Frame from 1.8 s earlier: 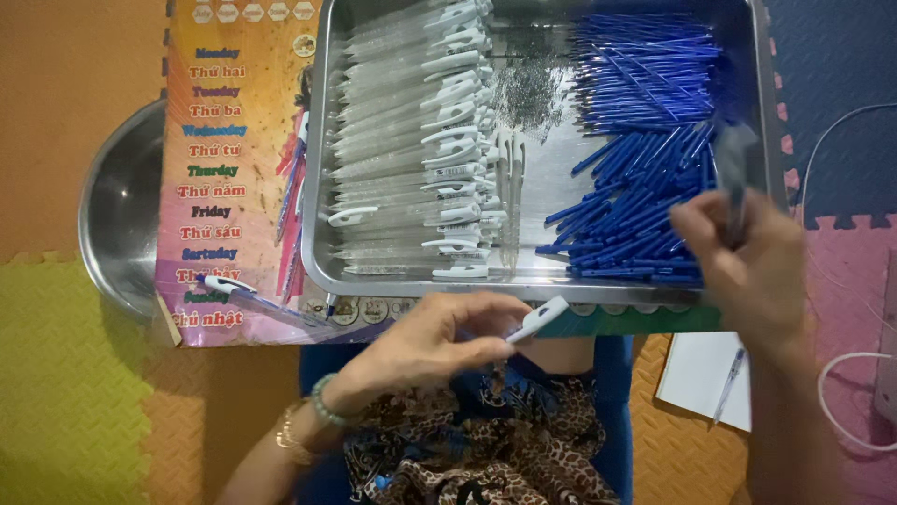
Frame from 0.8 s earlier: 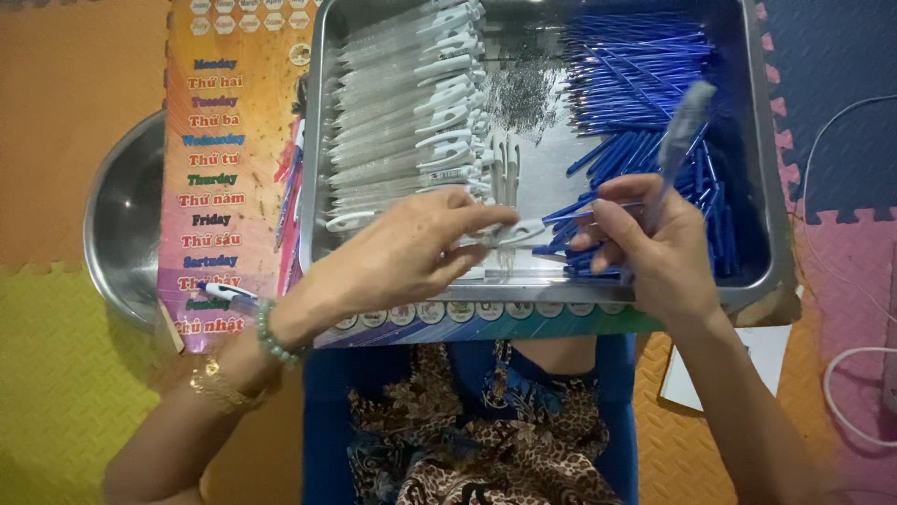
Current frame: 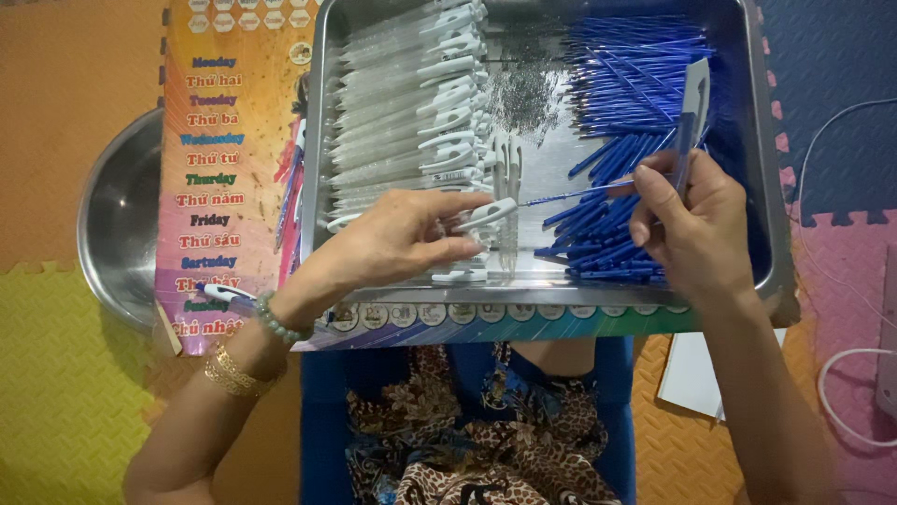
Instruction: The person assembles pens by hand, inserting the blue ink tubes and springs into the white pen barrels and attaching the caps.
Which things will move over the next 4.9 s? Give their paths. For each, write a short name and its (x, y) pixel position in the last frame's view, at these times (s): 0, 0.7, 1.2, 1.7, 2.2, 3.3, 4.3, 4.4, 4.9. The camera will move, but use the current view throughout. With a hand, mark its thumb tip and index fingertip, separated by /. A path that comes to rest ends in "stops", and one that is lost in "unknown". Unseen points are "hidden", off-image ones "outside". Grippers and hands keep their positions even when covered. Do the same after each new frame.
white and clear pen with blue button: (684, 151) (749, 98) (736, 27) (673, 71) (632, 109) (461, 178) (537, 156) (532, 167) (530, 184)
clear pen barrel with white clip: (442, 231) (482, 164) (455, 111) (456, 128) (499, 78) (380, 186) hidden hidden (409, 219)
thin blue ink tube: (582, 192) (648, 137) hidden hidden hidden hidden hidden hidden hidden
left hand: (478, 250)/(495, 198) (515, 170)/(512, 171) (489, 116)/(489, 105) (484, 129)/(482, 133) (512, 84)/(514, 60) (382, 156)/(340, 131) (445, 235)/(438, 181) (444, 238)/(438, 182) (351, 237)/(337, 194)
right hand: (639, 172)/(642, 171) (693, 120)/(687, 132) (706, 56)/(721, 35) (653, 92)/(674, 81) (614, 119)/(636, 142) (456, 219)/(470, 189) (521, 191)/(523, 182) (514, 203)/(517, 185) (508, 207)/(517, 205)

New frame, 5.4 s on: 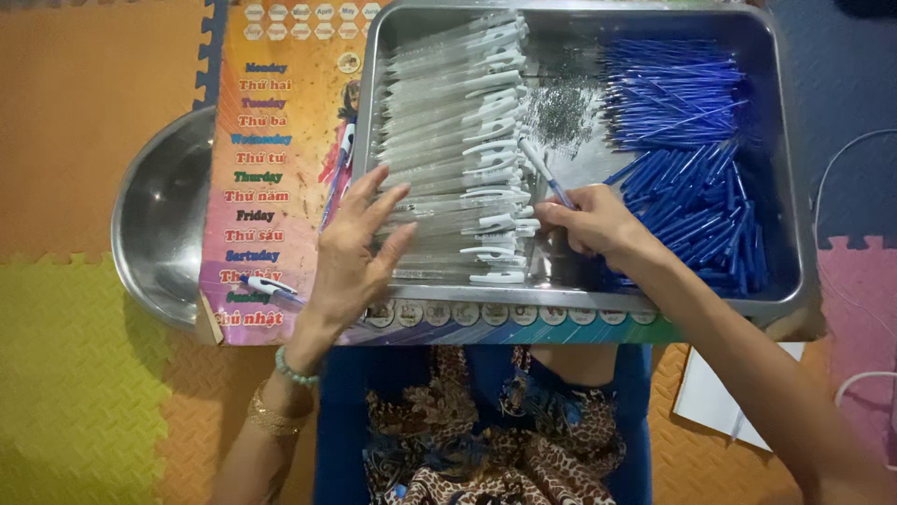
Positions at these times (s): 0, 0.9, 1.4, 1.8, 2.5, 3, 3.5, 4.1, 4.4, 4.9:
white and clear pen with blue button: (559, 194) (560, 187) (565, 179) (596, 184) (447, 241) (509, 251) (528, 254) (672, 218) (691, 235) (640, 292)
white and clear pen with clip: (336, 180) (336, 180) (336, 180) (336, 180) (336, 180) (336, 180) (343, 184) (307, 209) (274, 192) (460, 287)
small bunch of clear pen barrels: (541, 224) (541, 224) (557, 211) (577, 197) (436, 266) (433, 273) stops
left hand: (413, 226)/(407, 185) (343, 247)/(328, 210) (334, 235)/(324, 206) (338, 231)/(318, 196) (344, 231)/(337, 195) (353, 196)/(336, 186) (350, 194)/(342, 185) (333, 187)/(319, 201) (294, 212)/(301, 187) (470, 295)/(482, 251)
right hand: (541, 208)/(542, 211) (540, 205)/(546, 197) (554, 215)/(571, 195) (583, 206)/(578, 194) (450, 256)/(450, 235) (512, 270)/(512, 250) (530, 271)/(532, 253) (661, 241)/(626, 264) (651, 238)/(644, 253) (546, 291)/(550, 279)

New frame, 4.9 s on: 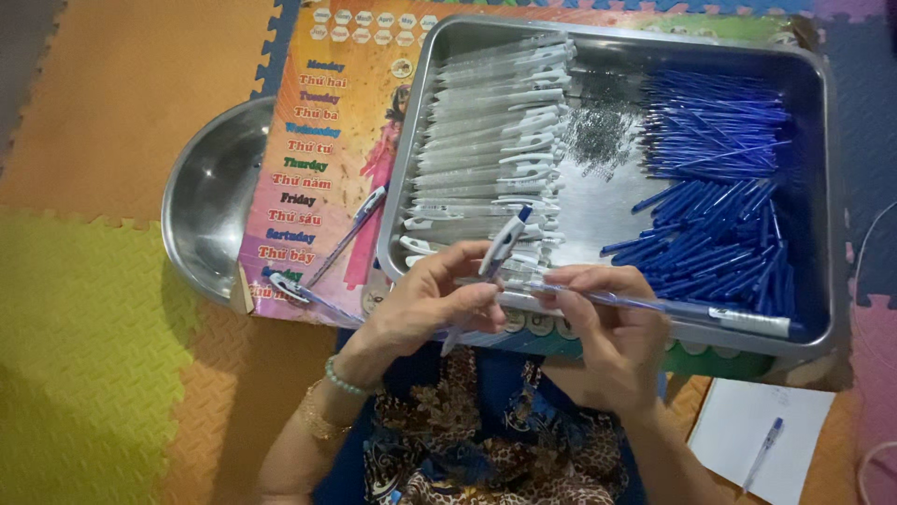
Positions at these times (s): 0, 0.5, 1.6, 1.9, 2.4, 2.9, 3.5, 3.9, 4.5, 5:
white and clear pen with blue button: (659, 306) (645, 307) (565, 399) (612, 368) (698, 312) (796, 247) (881, 101) (758, 117) (699, 231) (677, 230)
white and clear pen with clip: (485, 278) (501, 290) (515, 279) (644, 360) (739, 396) (613, 292) (557, 264) (547, 268) (548, 272) (579, 255)
blue plastic pen plunger: hidden hidden hidden hidden hidden (699, 262) (790, 180) hidden hidden hidden
left hand: (492, 292)/(508, 253) (512, 298)/(527, 255) (515, 296)/(520, 254) (649, 367)/(675, 338) (734, 397)/(773, 406) (622, 291)/(665, 269) (557, 253)/(585, 223) (548, 242)/(577, 219) (552, 251)/(580, 224) (580, 264)/(601, 252)
right hand: (566, 296)/(571, 284) (547, 286)/(559, 289) (526, 328)/(528, 328) (698, 448)/(697, 403) (819, 400)/(789, 387) (752, 235)/(728, 242) (813, 109)/(791, 123) (719, 125)/(717, 139) (669, 239)/(679, 236) (645, 220)/(607, 237)

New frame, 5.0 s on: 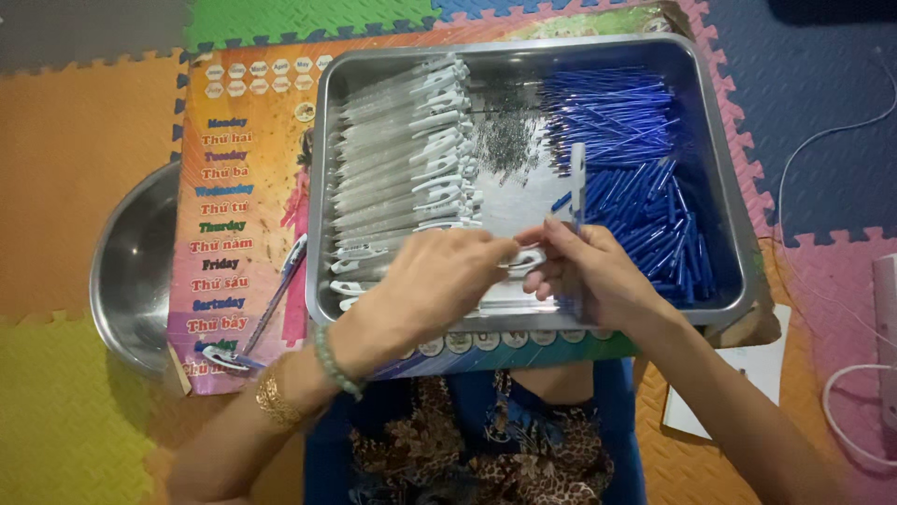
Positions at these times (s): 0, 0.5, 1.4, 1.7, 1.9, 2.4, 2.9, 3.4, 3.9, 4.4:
white and clear pen with blue button: (577, 224) (592, 221) (682, 107) (706, 101) (649, 131) (561, 189) (605, 164) (547, 146) (523, 165) (585, 221)
white and clear pen with clip: (476, 274) (490, 248) (459, 251) (459, 249) (458, 235) (488, 204) (354, 161) (377, 207) (387, 229) (385, 233)
white and clear pen with clip: (276, 295) (276, 295) (276, 295) (276, 295) (276, 295) (276, 295) hidden hidden hidden (271, 276)
left hand: (494, 276)/(513, 259) (494, 240)/(505, 246) (486, 246)/(512, 213) (483, 244)/(507, 214) (493, 242)/(510, 213) (483, 205)/(494, 212) (377, 178)/(369, 145) (363, 186)/(325, 173) (365, 222)/(353, 222) (300, 266)/(288, 259)
right hand: (547, 221)/(520, 242) (555, 229)/(544, 230) (648, 100)/(644, 104) (674, 105)/(677, 90) (612, 152)/(594, 154) (536, 195)/(523, 205) (570, 164)/(565, 175) (522, 162)/(524, 159) (496, 178)/(502, 166) (556, 230)/(550, 233)

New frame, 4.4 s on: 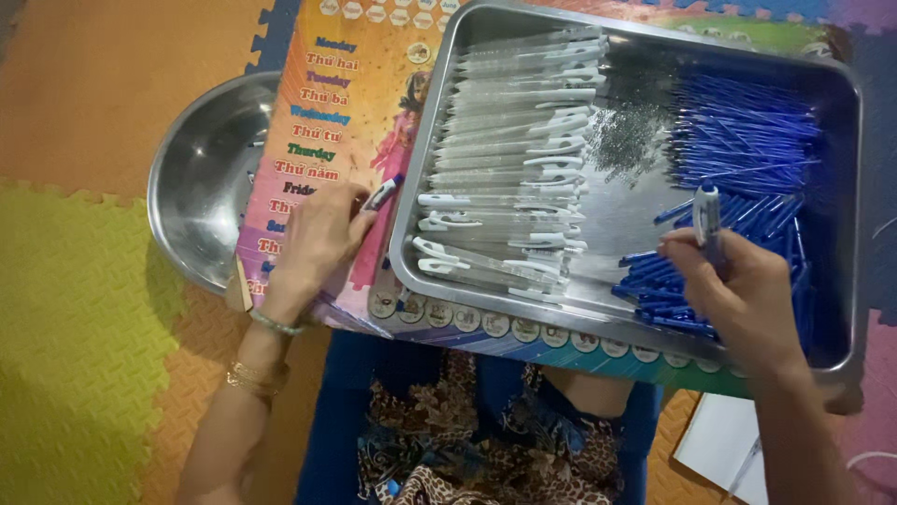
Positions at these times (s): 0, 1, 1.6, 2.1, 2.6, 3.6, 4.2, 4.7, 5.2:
white and clear pen with blue button: (712, 245) (697, 327) (698, 334) (657, 406) (691, 396) (846, 405) (798, 250) (775, 255) (718, 262)
white and clear pen with clip: (357, 217) (533, 314) (550, 320) (560, 312) (580, 308) (602, 322) (598, 339) (610, 340) (624, 267)
left hand: (377, 214)/(366, 203) (540, 288)/(574, 289) (558, 300)/(589, 299) (563, 288)/(584, 277) (580, 294)/(599, 281) (616, 302)/(646, 304) (624, 327)/(652, 306) (629, 336)/(655, 312) (633, 272)/(633, 274)
right hand: (675, 247)/(663, 248) (605, 314)/(621, 308) (608, 315)/(621, 311) (572, 327)/(594, 338) (603, 327)/(633, 341) (766, 317)/(741, 320) (749, 242)/(723, 262) (750, 257)/(765, 283) (687, 257)/(642, 262)

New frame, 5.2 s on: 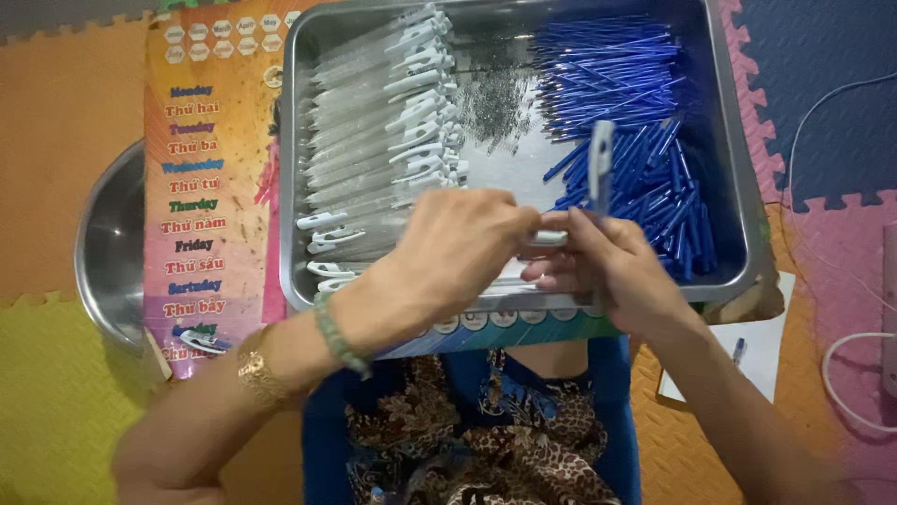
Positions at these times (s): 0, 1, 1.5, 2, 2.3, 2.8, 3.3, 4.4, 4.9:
white and clear pen with blue button: (600, 208) (800, 96) (720, 83) (681, 77) (577, 141) (608, 127) (565, 101) (452, 178) (529, 188)
white and clear pen with clip: (498, 241) (454, 235) (454, 237) (471, 189) (502, 164) (399, 123) (351, 163) (379, 212) (379, 212)
thin blue ink tube: hidden (646, 139) (625, 94) hidden hidden hidden hidden hidden hidden
left hand: (515, 242)/(515, 244) (483, 232)/(504, 212) (477, 231)/(503, 214) (494, 196)/(501, 174) (526, 157)/(495, 155) (426, 125)/(425, 106) (322, 137)/(276, 124) (359, 201)/(346, 188) (301, 281)/(291, 244)
right hand: (568, 211)/(535, 226) (741, 101)/(713, 117) (685, 50)/(665, 61) (632, 95)/(608, 101) (544, 143)/(526, 158) (562, 143)/(548, 144) (525, 118)/(528, 110) (442, 203)/(447, 181) (508, 211)/(506, 200)

